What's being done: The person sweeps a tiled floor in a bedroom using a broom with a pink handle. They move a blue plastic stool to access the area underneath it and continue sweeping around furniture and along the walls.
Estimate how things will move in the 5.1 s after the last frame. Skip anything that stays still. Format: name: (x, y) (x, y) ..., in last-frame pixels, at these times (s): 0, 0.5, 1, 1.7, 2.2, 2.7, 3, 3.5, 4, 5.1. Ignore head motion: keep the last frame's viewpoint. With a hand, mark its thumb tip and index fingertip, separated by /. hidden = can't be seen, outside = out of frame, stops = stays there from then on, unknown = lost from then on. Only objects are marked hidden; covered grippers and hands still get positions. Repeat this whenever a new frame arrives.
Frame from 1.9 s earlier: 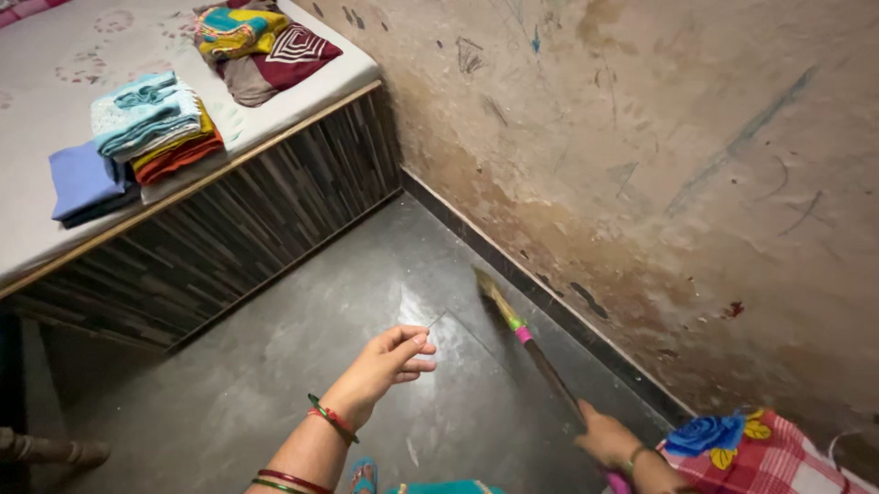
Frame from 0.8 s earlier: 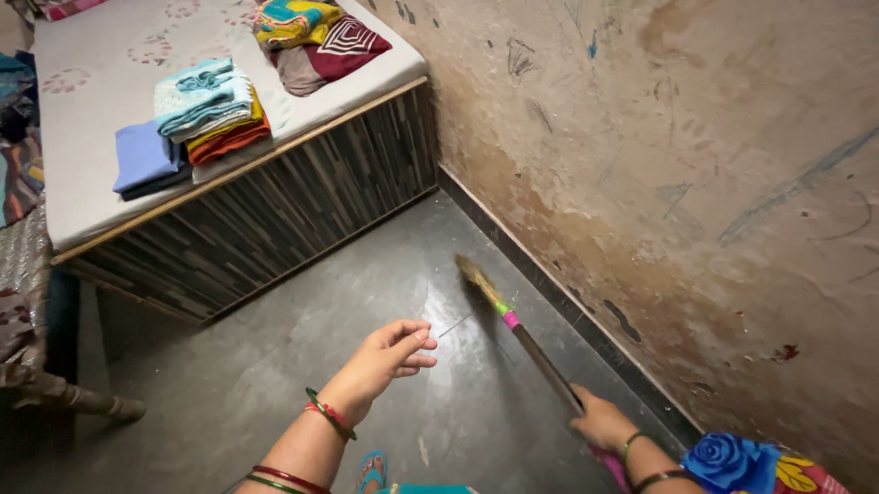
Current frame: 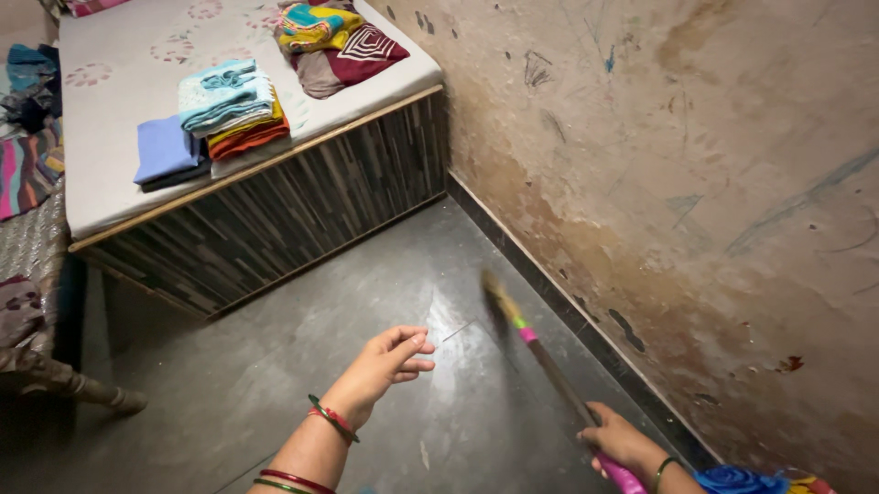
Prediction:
grass broom with pink handle: (545, 362) (524, 379) (537, 400) (471, 438) (403, 450) outside (330, 481) outside (382, 478) outside
left hand: (417, 335)/(428, 335) (377, 346)/(392, 343) (335, 375)/(351, 370) (210, 473)/(239, 460) outside outside outside outside outside outside
right hand: (581, 435)/(578, 409) (569, 449)/(572, 415) (551, 466)/(561, 443) outside/(485, 487) outside outside outside outside outside outside

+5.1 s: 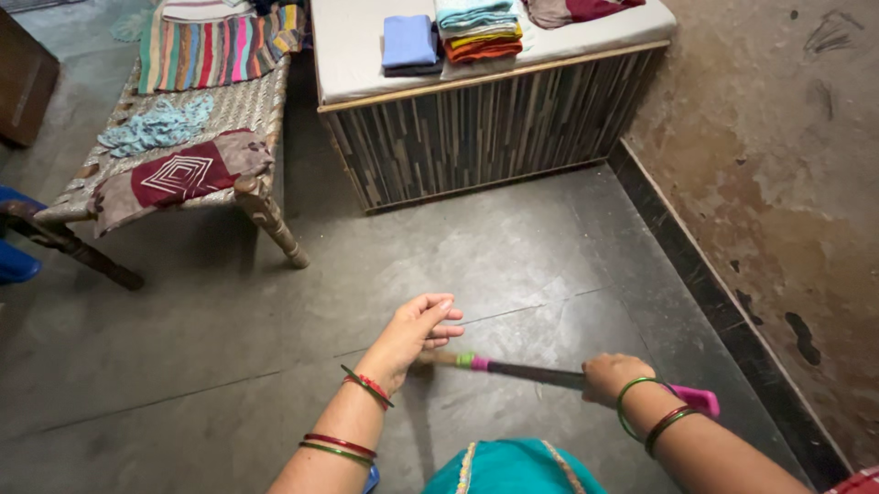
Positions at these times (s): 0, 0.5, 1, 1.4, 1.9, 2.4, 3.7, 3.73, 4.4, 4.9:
grass broom with pink handle: (529, 373) (569, 390) (591, 362) (598, 345) (703, 369) (726, 333) (778, 281) (777, 283) (783, 265) (778, 244)
left hand: (444, 302)/(454, 302) (455, 297)/(466, 295) (470, 287)/(479, 285) (479, 280)/(488, 281) (519, 269)/(524, 271) (632, 250)/(624, 254) (784, 219)/(761, 226) (782, 219)/(760, 227) (775, 214)/(750, 222) (774, 197)/(750, 207)
right hand: (588, 397)/(587, 381) (644, 401)/(636, 384) (679, 380)/(671, 366) (665, 425)/(672, 426) (660, 372)/(658, 375) (694, 350)/(694, 352) (784, 319)/(783, 325) (786, 322)/(785, 326) (793, 307)/(791, 307) (785, 282)/(783, 283)

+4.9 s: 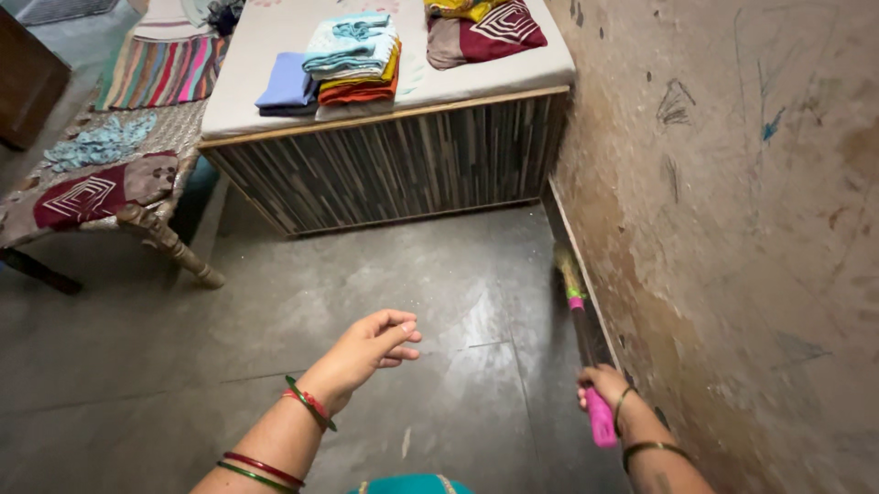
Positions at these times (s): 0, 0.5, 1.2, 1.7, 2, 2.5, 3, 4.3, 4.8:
grass broom with pink handle: (584, 331) (563, 331) (538, 350) (490, 370) (501, 358) (447, 352) (434, 396) (500, 329) (567, 264)
left hand: (407, 323)/(416, 322) (413, 311)/(422, 310) (376, 292)/(392, 293) (332, 275)/(353, 279) (299, 257)/(321, 261) (277, 256)/(301, 261) (270, 265)/(296, 269) (292, 221)/(312, 226) (434, 173)/(444, 183)
right hand: (580, 375)/(582, 375) (587, 384)/(595, 371) (549, 405)/(553, 405) (501, 438)/(512, 417) (508, 422)/(527, 401) (463, 409)/(481, 389) (433, 462)/(454, 435) (499, 368)/(506, 367) (572, 305)/(582, 299)

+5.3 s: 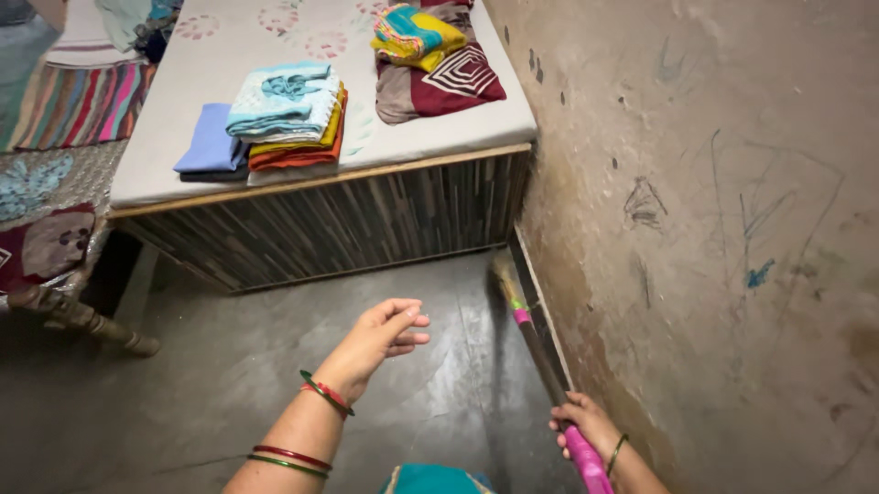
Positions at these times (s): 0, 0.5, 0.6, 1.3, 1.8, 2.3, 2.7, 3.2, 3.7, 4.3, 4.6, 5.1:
grass broom with pink handle: (537, 350) (539, 319) (541, 324) (541, 330) (529, 306) (548, 334) (557, 322) (552, 333) (482, 327) (542, 335) (484, 356) (469, 348)
left hand: (411, 308)/(420, 308) (408, 313)/(417, 314) (408, 310)/(416, 312) (424, 293)/(431, 296) (409, 305)/(417, 308) (439, 303)/(445, 305) (433, 319)/(439, 321) (399, 309)/(407, 310) (345, 352)/(356, 352) (330, 333)/(343, 330) (321, 339)/(335, 335) (283, 359)/(298, 352)
right hand: (558, 408)/(564, 396) (551, 358)/(553, 360) (558, 369)/(561, 370) (569, 376)/(573, 367) (546, 335)/(544, 343) (580, 378)/(578, 385) (565, 363)/(567, 362) (586, 377)/(581, 362) (510, 372)/(503, 342) (548, 383)/(552, 385) (516, 411)/(517, 393) (496, 393)/(499, 373)

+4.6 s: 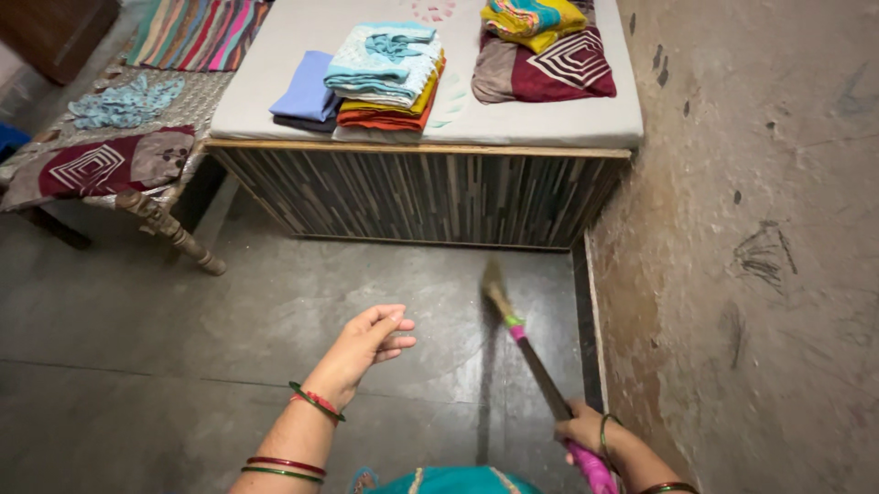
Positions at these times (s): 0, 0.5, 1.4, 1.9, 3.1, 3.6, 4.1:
grass broom with pink handle: (536, 365) (523, 353) (546, 388) (417, 404) (421, 416) (393, 389) (387, 351)
left hand: (394, 313)/(405, 311) (354, 323)/(367, 319) (300, 355)/(320, 349) (216, 416)/(244, 404) (116, 446)/(154, 429) (171, 409)/(202, 395) (194, 372)/(221, 361)
right hand: (559, 430)/(562, 412) (543, 407)/(548, 386) (532, 431)/(531, 440) (434, 459)/(439, 456) (424, 467)/(429, 471) (424, 448)/(432, 430) (413, 387)/(416, 381)

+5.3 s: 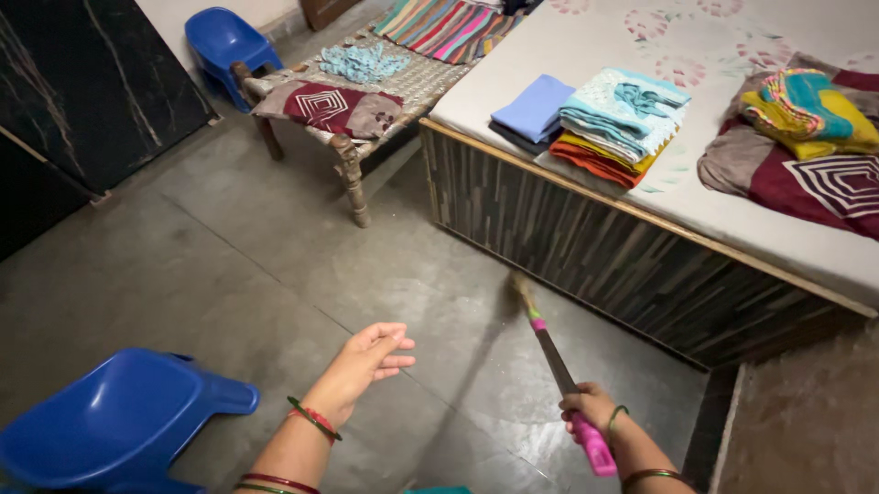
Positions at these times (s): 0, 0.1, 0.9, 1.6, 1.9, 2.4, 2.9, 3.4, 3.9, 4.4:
grass broom with pink handle: (552, 354) (547, 362) (443, 369) (472, 459) (411, 416) (428, 398) (392, 370) (398, 430) (344, 362) (310, 382)
left hand: (396, 332)/(407, 332) (394, 330)/(406, 330) (238, 337)/(262, 335) (201, 335)/(229, 337) (202, 342)/(228, 346) (182, 337)/(210, 339) (172, 343)/(202, 342) (156, 347)/(186, 346) (141, 346)/(172, 344) (146, 345)/(178, 343)
right hand: (562, 402)/(566, 394) (549, 407)/(556, 399) (439, 419)/(453, 409) (441, 471)/(443, 476) (389, 466)/(402, 463) (408, 443)/(419, 443) (380, 398)/(382, 405) (356, 434)/(362, 438) (323, 406)/(331, 407) (276, 385)/(282, 389)

